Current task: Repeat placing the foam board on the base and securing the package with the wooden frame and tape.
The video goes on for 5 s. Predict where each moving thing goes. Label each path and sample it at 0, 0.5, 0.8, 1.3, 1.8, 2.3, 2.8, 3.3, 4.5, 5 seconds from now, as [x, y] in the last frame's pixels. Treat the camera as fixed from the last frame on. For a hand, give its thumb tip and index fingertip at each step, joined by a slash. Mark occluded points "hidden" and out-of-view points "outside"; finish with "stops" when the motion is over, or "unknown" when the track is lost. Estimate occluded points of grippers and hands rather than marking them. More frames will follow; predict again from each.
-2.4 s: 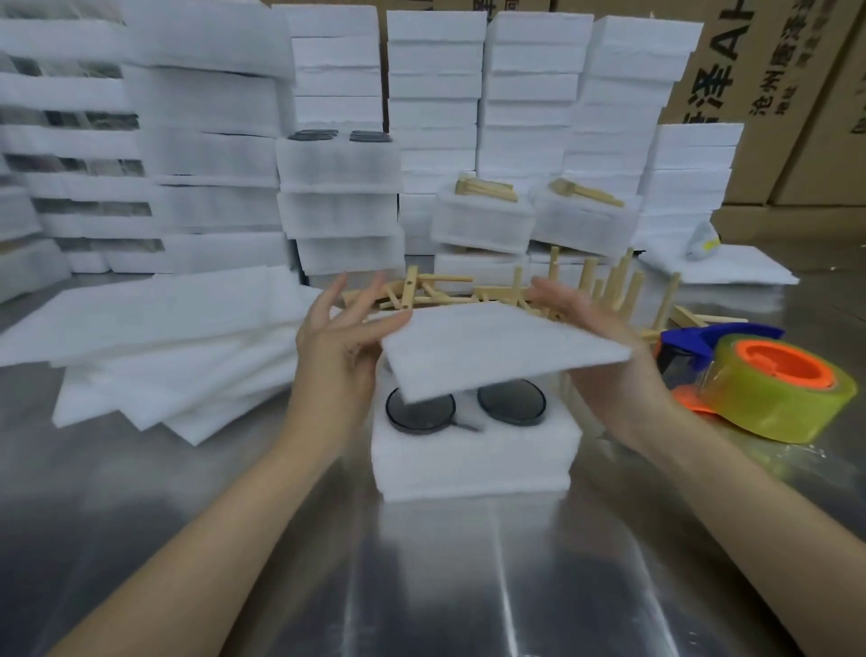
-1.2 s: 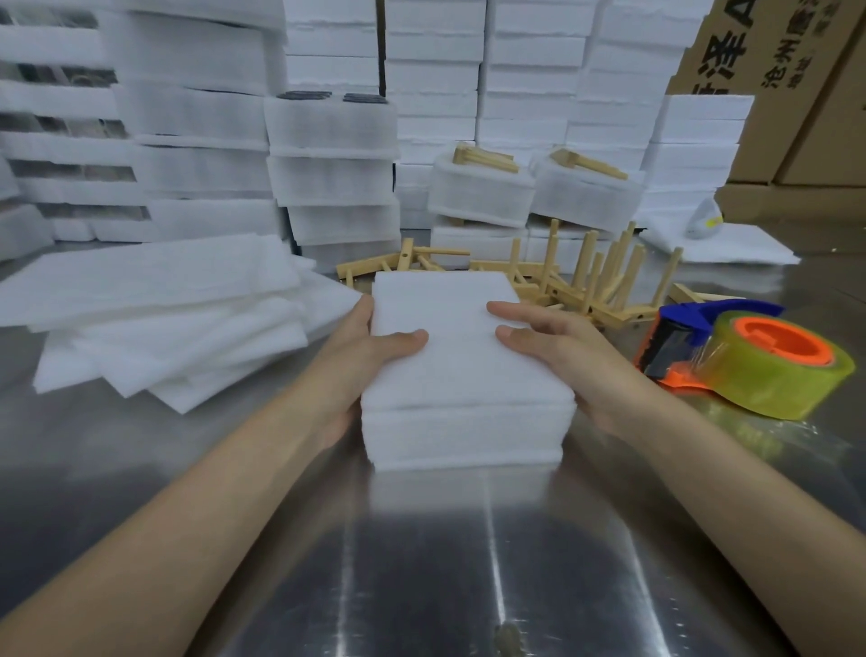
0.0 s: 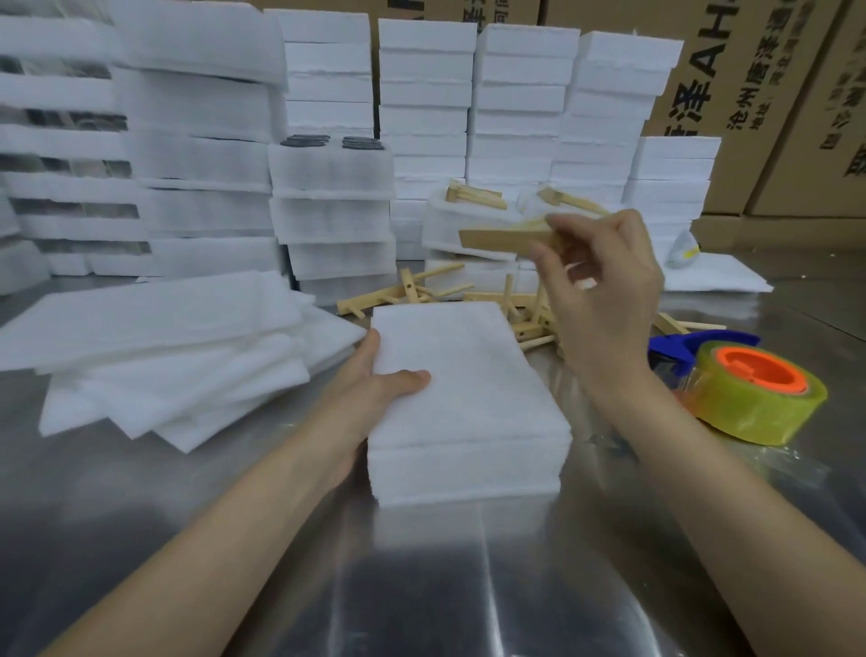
wooden three-peg frame: [521, 244] [464, 358] [443, 361] [449, 361] [449, 361] [449, 365] [450, 356] stops
blue and orange tape dispenser: [737, 383] [737, 383] [737, 383] [737, 383] [737, 383] [737, 383] [737, 383] hidden [560, 277] [565, 251]
left hand: [423, 382]/[401, 345] [407, 359]/[395, 335] [405, 361]/[406, 338] [407, 366]/[399, 345] [409, 365]/[395, 346] [408, 366]/[397, 344] [394, 331]/[414, 324] unknown
right hand: [543, 238]/[555, 212] [466, 383]/[455, 351] [445, 398]/[425, 369] [496, 311]/[488, 310] [488, 329]/[485, 317] [469, 401]/[449, 358] [478, 354]/[460, 310] unknown

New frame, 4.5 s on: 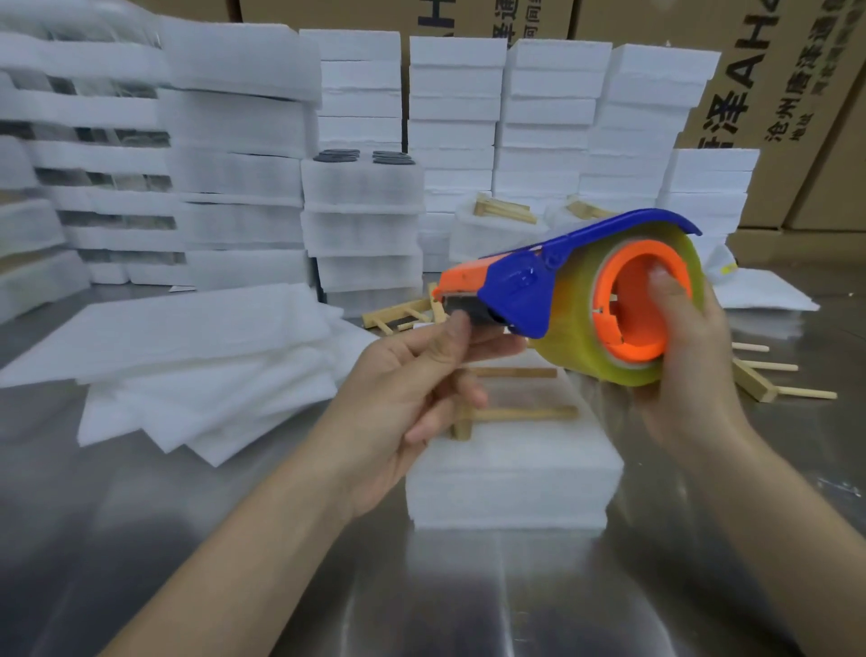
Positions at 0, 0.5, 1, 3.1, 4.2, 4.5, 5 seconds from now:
blue and orange tape dispenser: [595, 295] [601, 270] [711, 293] [701, 349] [809, 360] [801, 351] outside
left hand: [471, 312]/[520, 341] [373, 276]/[399, 307] [294, 273]/[297, 330] [537, 348]/[516, 319] [624, 350]/[617, 368] [623, 353]/[621, 369] [637, 358]/[648, 359]
right hand: [646, 264]/[632, 252] [640, 306]/[704, 192] [749, 287]/[801, 222] [732, 363]/[755, 284] [815, 338]/[817, 286] [803, 326]/[812, 287] outside

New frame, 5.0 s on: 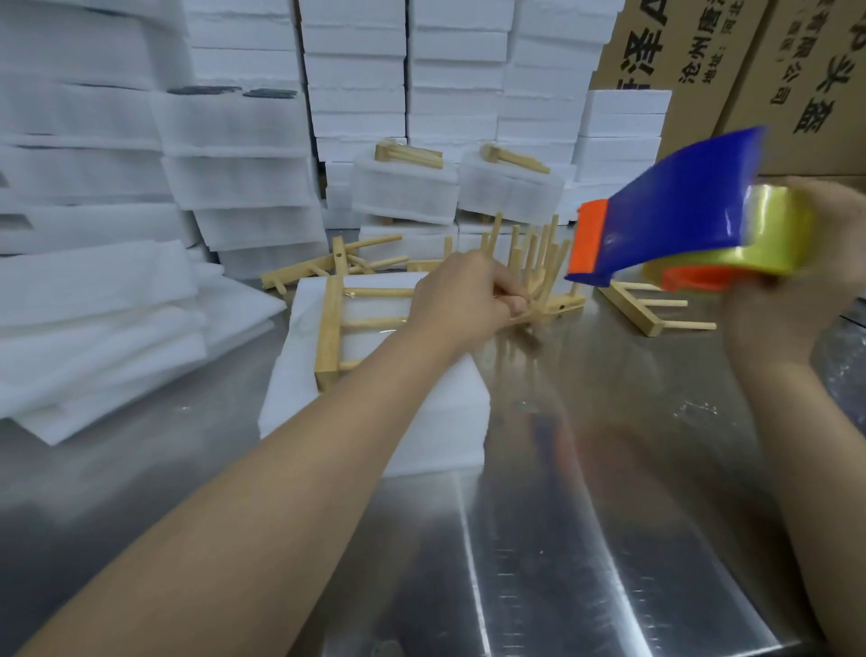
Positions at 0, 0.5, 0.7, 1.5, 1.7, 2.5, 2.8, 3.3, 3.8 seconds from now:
white foam block holding glass cups: [438, 440] [438, 440] [438, 440] [438, 440] [438, 440] [438, 440] [438, 440] [438, 440] [395, 445]
blue and orange tape dispenser: [690, 224] [671, 345] stops
left hand: [519, 298]/[530, 299] [515, 216]/[529, 275] [512, 209]/[527, 273] [504, 199]/[532, 274] [503, 226]/[527, 274] [471, 255]/[478, 210] [388, 247]/[440, 217] [280, 307]/[304, 326] [309, 313]/[327, 334]
right hand: [731, 239]/[795, 173] [692, 318]/[707, 290] [717, 271]/[717, 242] [532, 289]/[563, 224] [541, 300]/[562, 243] [526, 357]/[502, 321] [516, 352]/[522, 284] [505, 317]/[491, 330] [488, 339]/[479, 356]

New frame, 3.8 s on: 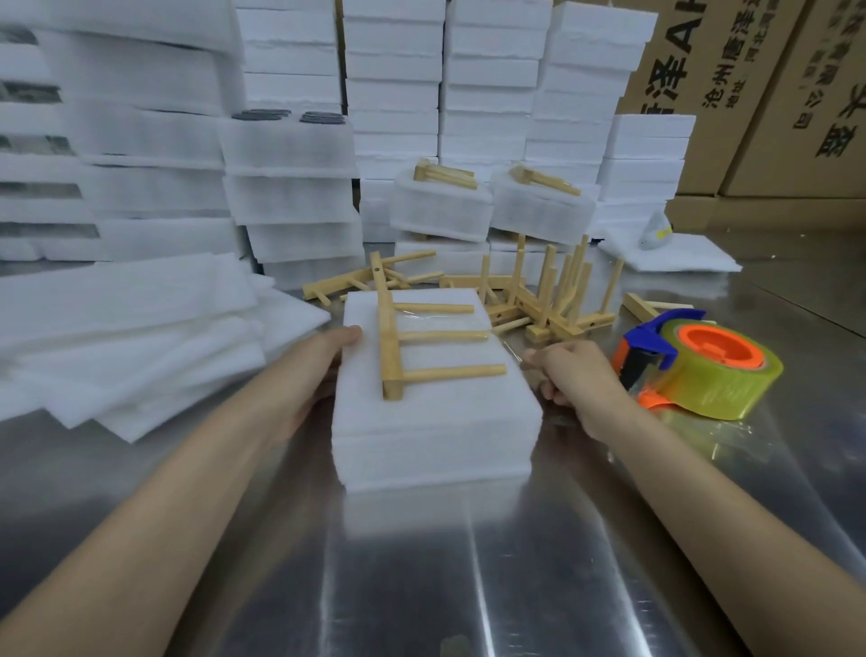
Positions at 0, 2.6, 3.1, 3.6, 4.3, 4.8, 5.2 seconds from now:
white foam block holding glass cups: [436, 454] [420, 449] [422, 442] [423, 435] [449, 152] [433, 144] [449, 153]
white foam sheet: [430, 356] [409, 348] [400, 340] [392, 333] [463, 102] [436, 118] [453, 127]
wooden three-peg frame: [417, 339] [410, 331] [397, 319] [384, 307] [481, 76] [440, 107] [456, 115]
left hand: [363, 326]/[377, 346] [330, 305]/[322, 303] unknown
right hand: [527, 354]/[518, 371] [458, 299]/[436, 316] unknown

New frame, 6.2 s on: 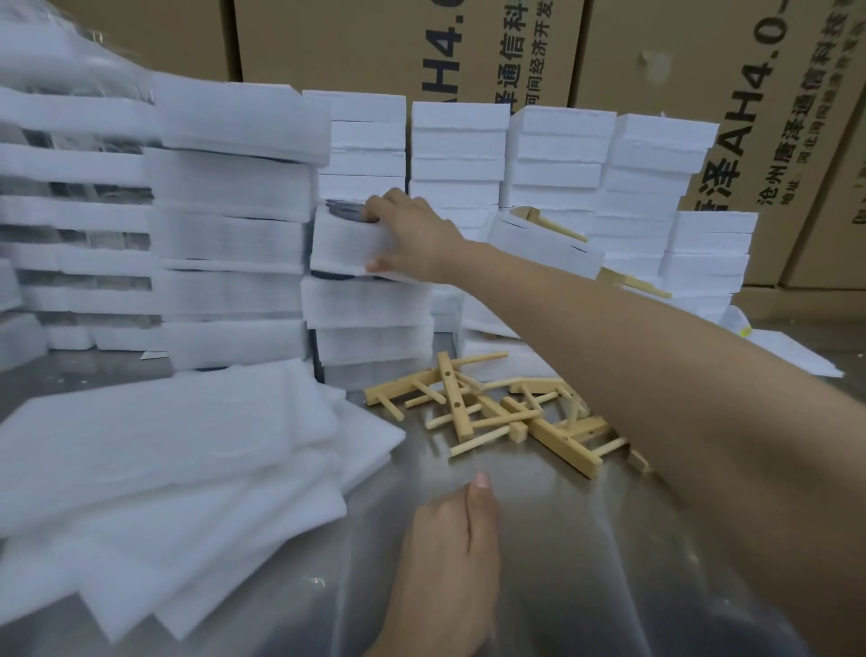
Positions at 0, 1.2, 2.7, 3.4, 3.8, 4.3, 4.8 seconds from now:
white foam block holding glass cups: [368, 241] [548, 581] outside stops
white foam sheet: [149, 436] [421, 342] [496, 483] [536, 509] stops
left hand: [479, 464]/[498, 515] [388, 454]/[439, 382] [403, 432]/[464, 435] [460, 468]/[473, 446] [465, 493]/[475, 450] [480, 502]/[437, 429] [476, 498]/[428, 431]
right hand: [366, 263]/[367, 222] [572, 444]/[552, 428] [590, 432]/[561, 426] [570, 455]/[557, 433] [570, 460]/[549, 430] [611, 446]/[580, 429] [585, 446]/[574, 425]

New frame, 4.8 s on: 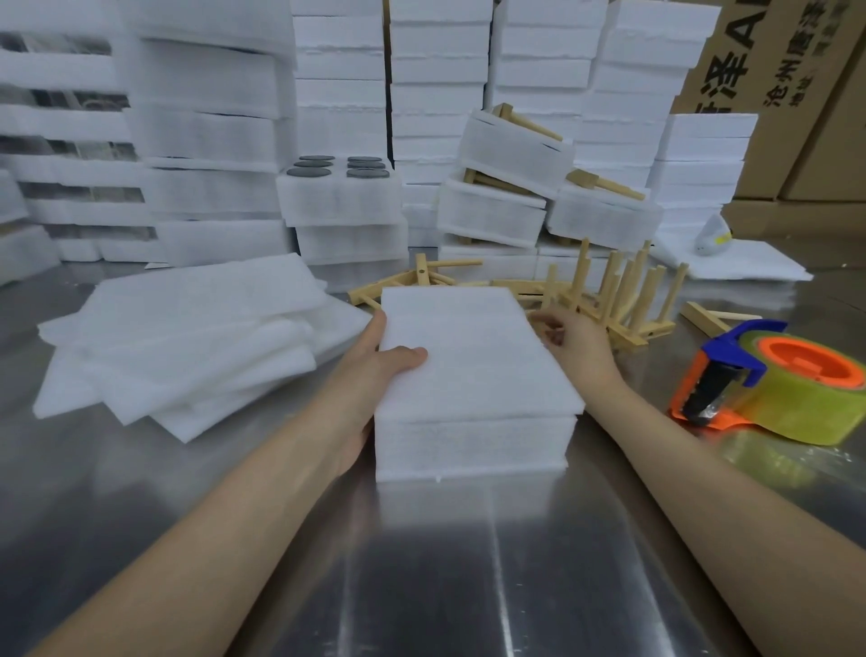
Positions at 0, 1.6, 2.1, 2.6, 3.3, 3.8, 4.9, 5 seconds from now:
blue and orange tape dispenser: [774, 382] [774, 382] hidden hidden [595, 244] [585, 257] [582, 249] [594, 249]
white foam sheet: [467, 352] [470, 351] [493, 352] stops
left hand: [425, 352]/[391, 307] [424, 343]/[409, 326] unknown
right hand: [535, 325]/[530, 311] [522, 275]/[509, 237] unknown

